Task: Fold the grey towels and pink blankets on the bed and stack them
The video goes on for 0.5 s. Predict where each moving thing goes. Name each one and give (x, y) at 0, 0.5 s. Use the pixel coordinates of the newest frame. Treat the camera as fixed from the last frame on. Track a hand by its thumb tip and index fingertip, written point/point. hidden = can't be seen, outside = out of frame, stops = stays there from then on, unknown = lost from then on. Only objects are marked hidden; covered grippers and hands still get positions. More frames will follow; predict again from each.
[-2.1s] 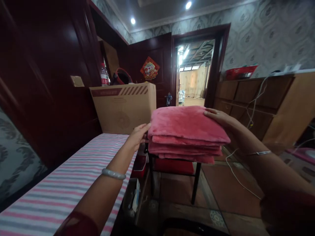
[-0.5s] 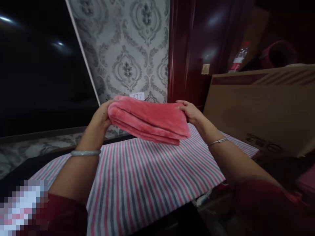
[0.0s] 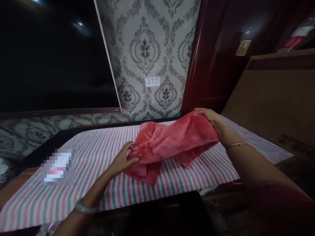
pink fleece blanket: (167, 143) (151, 144)
left hand: (138, 157)/(135, 146) (132, 157)/(133, 153)
right hand: (193, 113)/(192, 109) (171, 137)/(174, 122)

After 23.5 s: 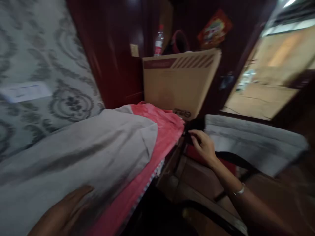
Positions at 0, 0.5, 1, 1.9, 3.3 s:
grey towel: (251, 143) (240, 136) (248, 142) (86, 190) (86, 205)
left hand: (85, 202)/(92, 191) (162, 146)/(163, 141) (149, 144)/(146, 142) unknown
right hand: (194, 137)/(189, 134) (259, 126)/(265, 118) (281, 125)/(278, 126) (95, 160)/(67, 159) (144, 160)/(139, 155)

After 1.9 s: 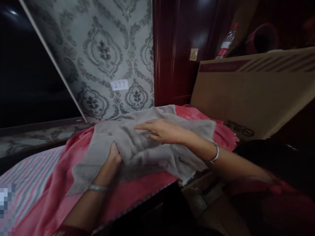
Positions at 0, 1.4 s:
grey towel: (145, 146) (136, 159)
right hand: (149, 133)/(136, 125) (176, 153)/(173, 148)

